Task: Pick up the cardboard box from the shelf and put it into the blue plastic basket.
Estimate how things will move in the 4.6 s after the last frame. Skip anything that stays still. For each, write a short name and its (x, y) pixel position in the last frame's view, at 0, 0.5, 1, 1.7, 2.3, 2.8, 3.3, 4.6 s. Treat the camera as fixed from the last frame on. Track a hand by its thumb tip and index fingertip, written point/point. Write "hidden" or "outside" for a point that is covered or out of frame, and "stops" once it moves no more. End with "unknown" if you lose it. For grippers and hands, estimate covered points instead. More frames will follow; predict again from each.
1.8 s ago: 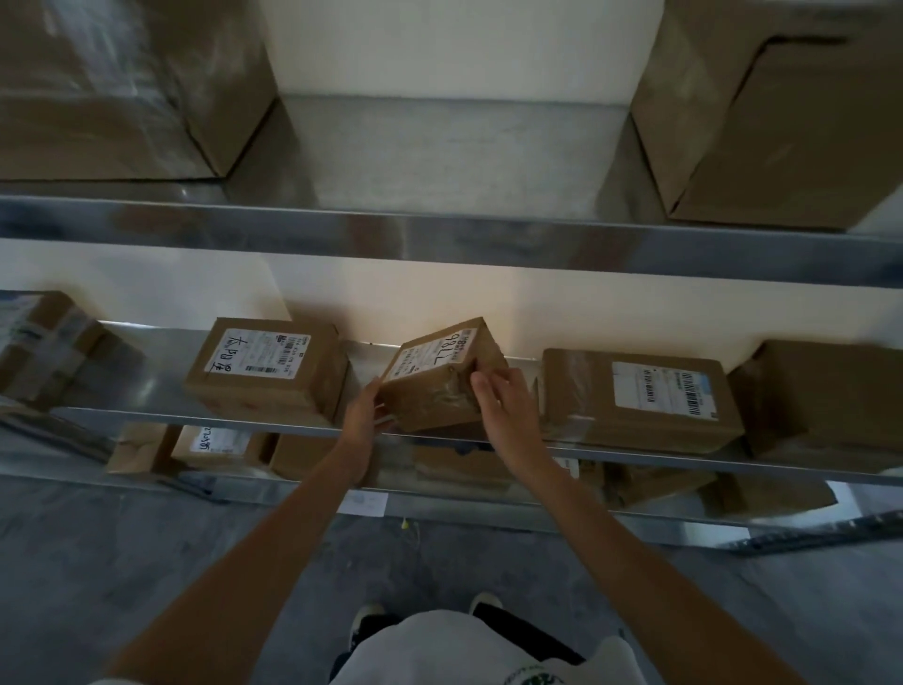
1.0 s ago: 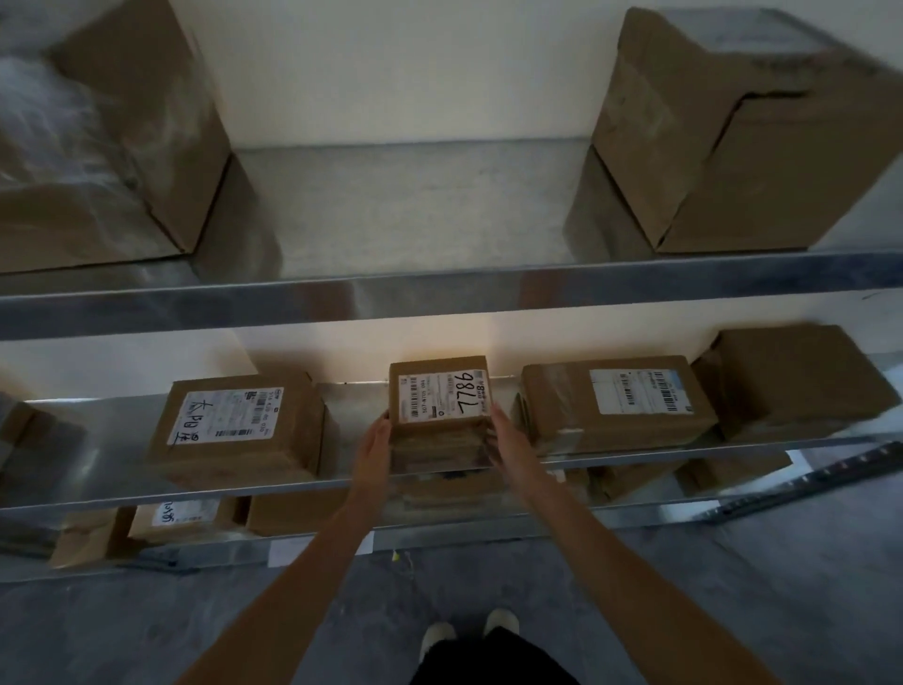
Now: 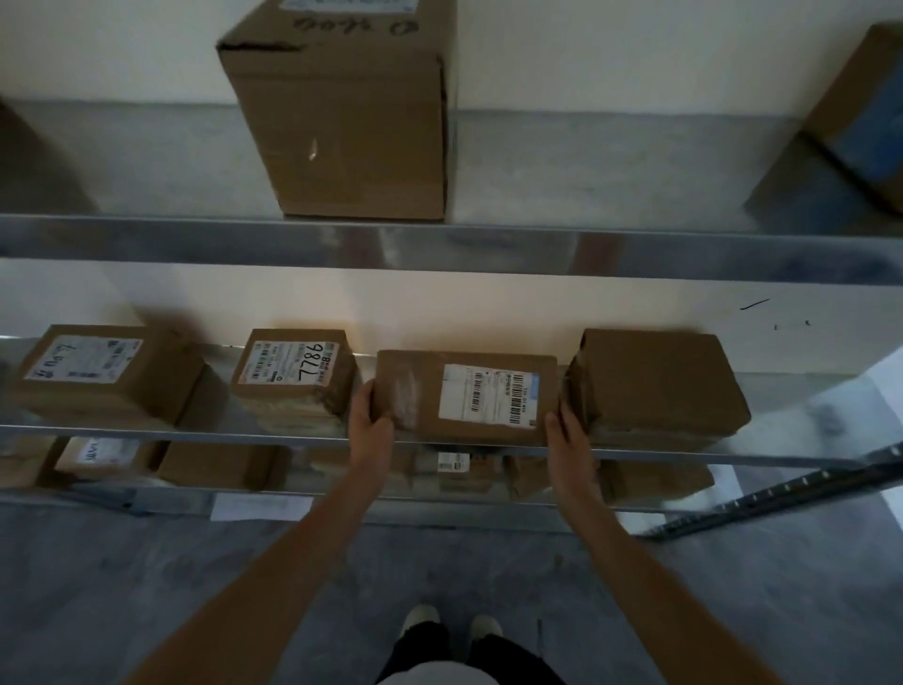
wide taped cardboard box with barcode label: (467, 397) (461, 383) (461, 388) (410, 380) stops
cardboard box with white handwritten 超期 note: (656, 386) (656, 386) (656, 386) (651, 385) (682, 396) (691, 403) (679, 405) outside
left hand: (389, 416)/(383, 377) (374, 388)/(372, 369) (382, 379)/(370, 356) (605, 357)/(602, 370) (602, 376)/(616, 388) (684, 371)/(647, 357) (695, 373)/(654, 359) outside
right hand: (551, 413)/(552, 396) (554, 380)/(541, 370) (548, 392)/(528, 407) (748, 358)/(715, 382) (819, 376)/(763, 392) (804, 409)/(771, 392) (763, 437)/(739, 436) outside

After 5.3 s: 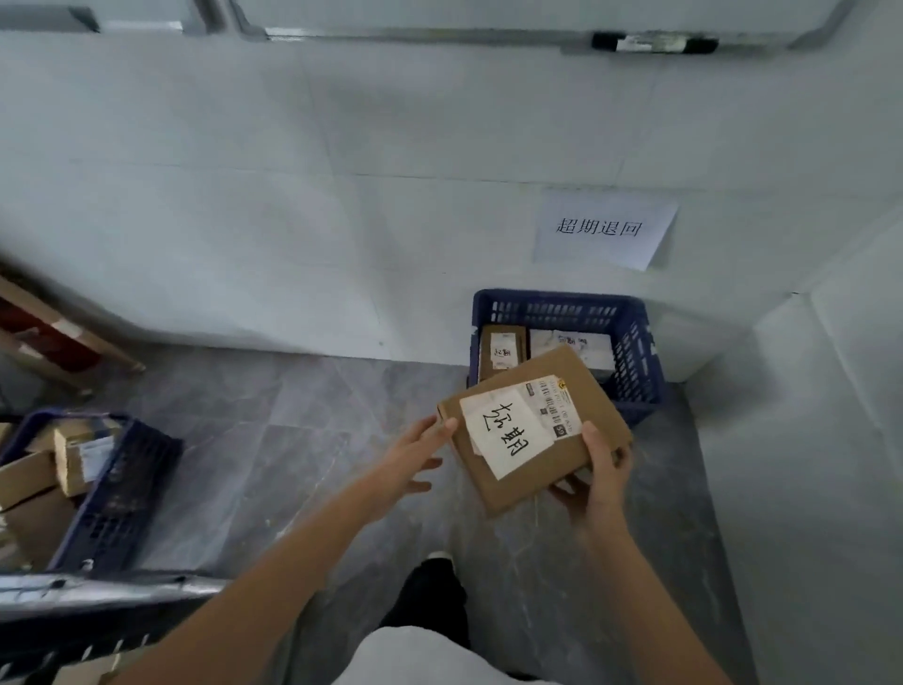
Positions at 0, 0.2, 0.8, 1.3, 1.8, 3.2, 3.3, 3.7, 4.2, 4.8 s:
cardboard box with white handwritten 超期 note: (533, 428) (533, 402) (593, 375) (540, 330) (520, 328) hidden hidden hidden hidden hidden
left hand: (457, 419)/(447, 416) (468, 381)/(474, 383) (547, 357)/(546, 366) (503, 321)/(499, 327) (486, 318)/(482, 318) (307, 94)/(207, 11) (202, 96)/outside unknown
right hand: (579, 425)/(607, 430) (570, 413)/(596, 421) (632, 385)/(628, 392) (574, 335)/(570, 338) (547, 337)/(548, 340) (368, 27)/outside (269, 26)/outside unknown

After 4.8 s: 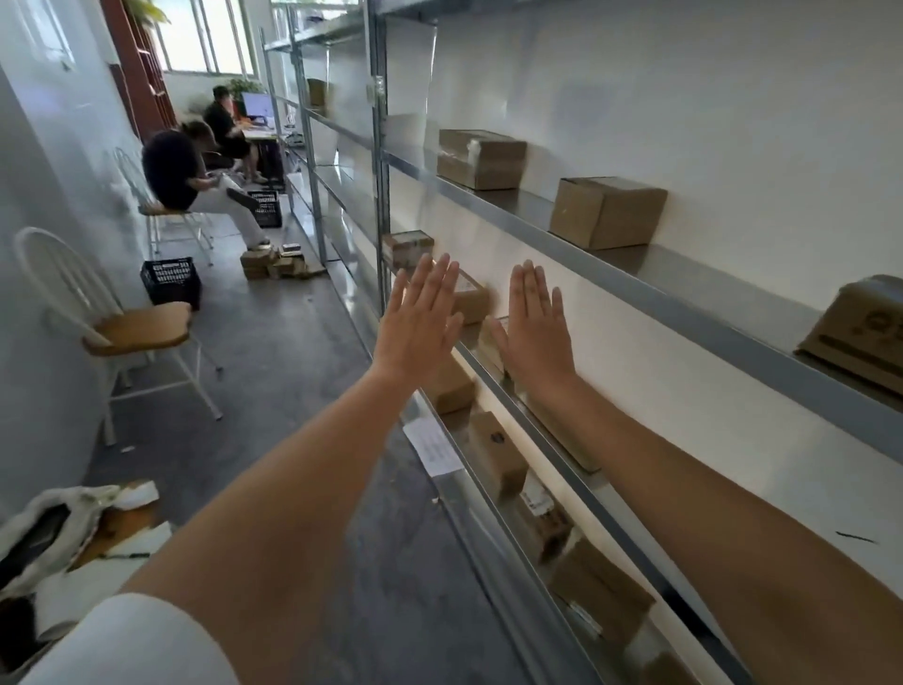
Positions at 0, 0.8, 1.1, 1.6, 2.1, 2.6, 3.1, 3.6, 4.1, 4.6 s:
small dented cardboard box marked 7786: (399, 326) (399, 326) (399, 326) (399, 326) (399, 326) (399, 326) (401, 323) (379, 314) (382, 321) (414, 321)
left hand: (457, 311)/(447, 264) (365, 241)/(356, 215) (356, 243)/(349, 226) (339, 255)/(338, 242) (364, 265)/(368, 258) (366, 293)/(372, 290) (380, 320)/(382, 326) (376, 296)/(382, 300) (375, 312)/(386, 307) (404, 321)/(416, 312)
right hand: (491, 313)/(521, 267) (397, 252)/(414, 229) (380, 255)/(394, 239) (360, 274)/(376, 264) (376, 281)/(393, 279) (376, 303)/(393, 304) (389, 322)/(399, 334) (391, 306)/(392, 309) (385, 319)/(392, 321) (399, 320)/(412, 323)

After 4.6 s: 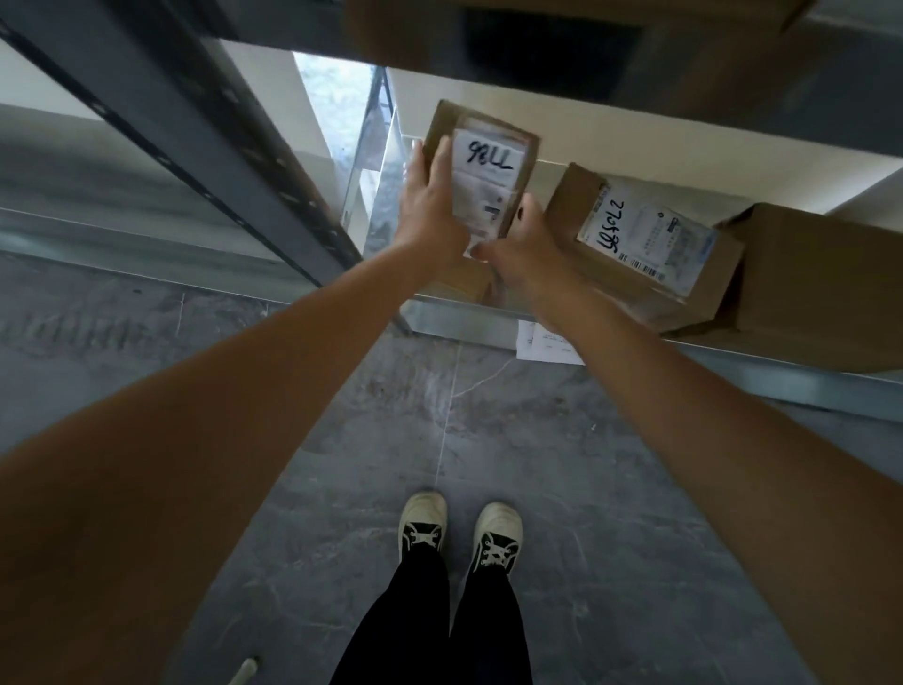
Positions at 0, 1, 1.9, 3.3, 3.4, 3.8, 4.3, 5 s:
small dented cardboard box marked 7786: (474, 191) (451, 205) stops
cardboard box marked 270585: (642, 247) (620, 267) (598, 253) (554, 226) stops
cardboard box with 太阳 handwritten on its label: (821, 282) (821, 282) (821, 282) (803, 303) (822, 307) outside outside (804, 284)
left hand: (458, 225)/(446, 148) (540, 282)/(533, 250) (536, 251)/(554, 263) (762, 296)/(730, 274) (772, 299)/(754, 286) (845, 282)/(838, 260) (843, 301)/(879, 279) (743, 286)/(751, 254)
right hand: (468, 245)/(497, 205) (720, 323)/(722, 300) (662, 279)/(701, 250) (887, 341)/(858, 337) outside/(892, 342) outside outside (900, 325)/(882, 310)

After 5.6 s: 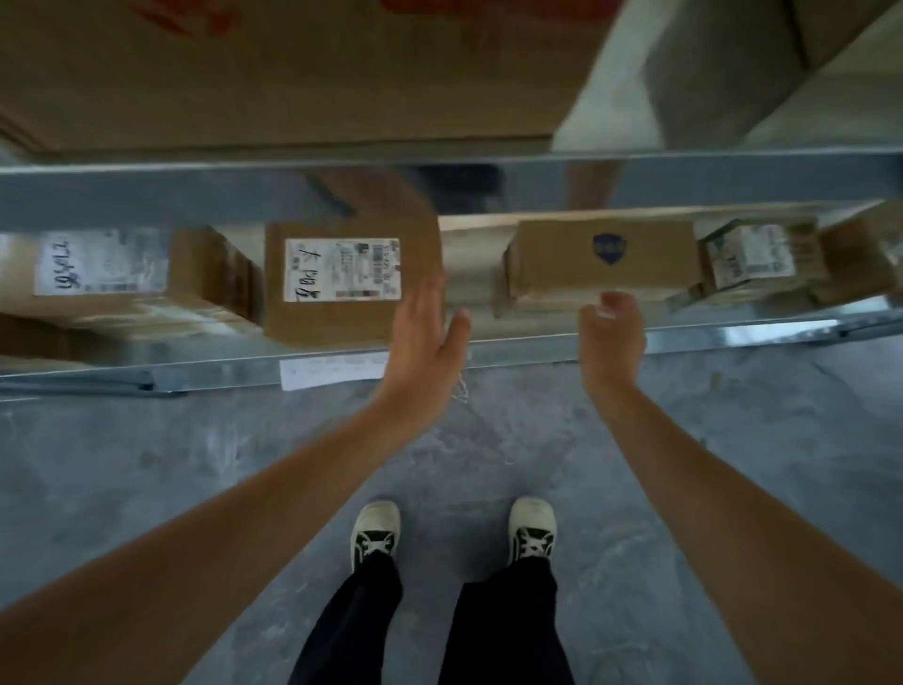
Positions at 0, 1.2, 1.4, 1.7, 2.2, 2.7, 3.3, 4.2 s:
cardboard box with 太阳 handwritten on its label: (353, 280) (384, 276) stops
long cardboard box with blue shield logo and 超期 note: (604, 260) (578, 258) (576, 272) (583, 283) (574, 308) (586, 310) (624, 362) outside
left hand: (460, 309)/(447, 266) (553, 278)/(561, 271) (564, 285)/(542, 265) (576, 289)/(549, 282) (662, 233)/(641, 206) (644, 307)/(632, 294) (700, 336)/(698, 309) outside
right hand: (591, 307)/(602, 295) (743, 245)/(737, 250) (749, 244)/(743, 254) (739, 259)/(735, 262) (707, 335)/(667, 344) (714, 315)/(649, 330) (794, 283)/(761, 281) outside

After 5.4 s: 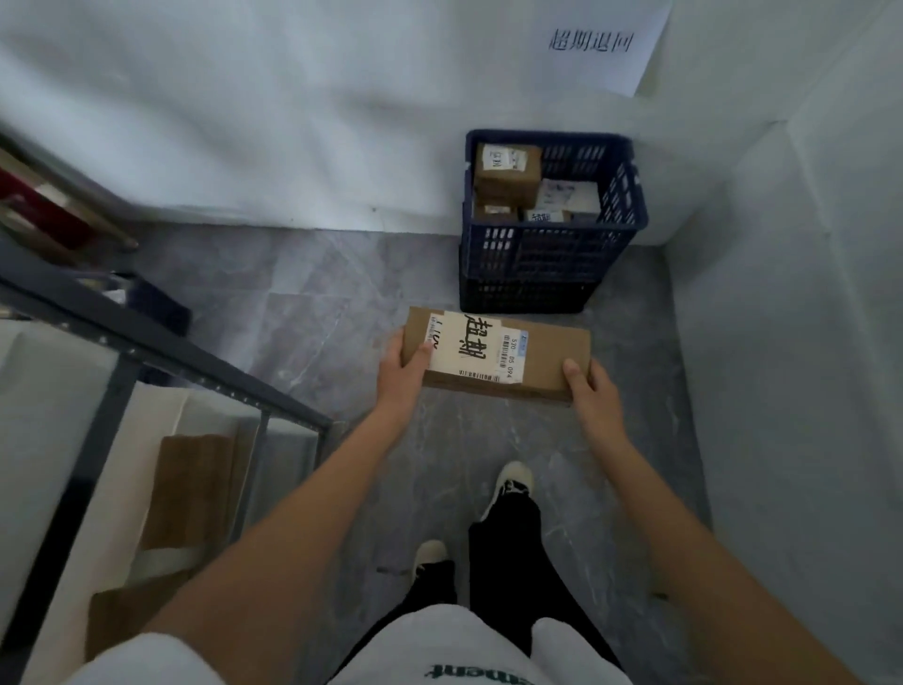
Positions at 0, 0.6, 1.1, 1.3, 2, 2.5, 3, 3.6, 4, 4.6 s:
long cardboard box with blue shield logo and 超期 note: (497, 354) (571, 232) (580, 185) (589, 180) (576, 213) (572, 223) (572, 225) (582, 200) (581, 197) (587, 188)
left hand: (428, 344)/(415, 330) (517, 221)/(501, 216) (539, 177)/(522, 182) (549, 176)/(532, 182) (542, 208)/(531, 211) (540, 221)/(532, 223) (540, 223)/(533, 225) (549, 199)/(537, 201) (546, 203)/(539, 200) (551, 190)/(539, 186)
right hand: (569, 359)/(568, 351) (633, 228)/(629, 228) (619, 177)/(630, 190) (622, 171)/(633, 180) (598, 206)/(609, 214) (594, 219)/(605, 223) (595, 219)/(605, 221) (608, 197)/(615, 203) (613, 190)/(622, 191) (615, 198)/(627, 195)

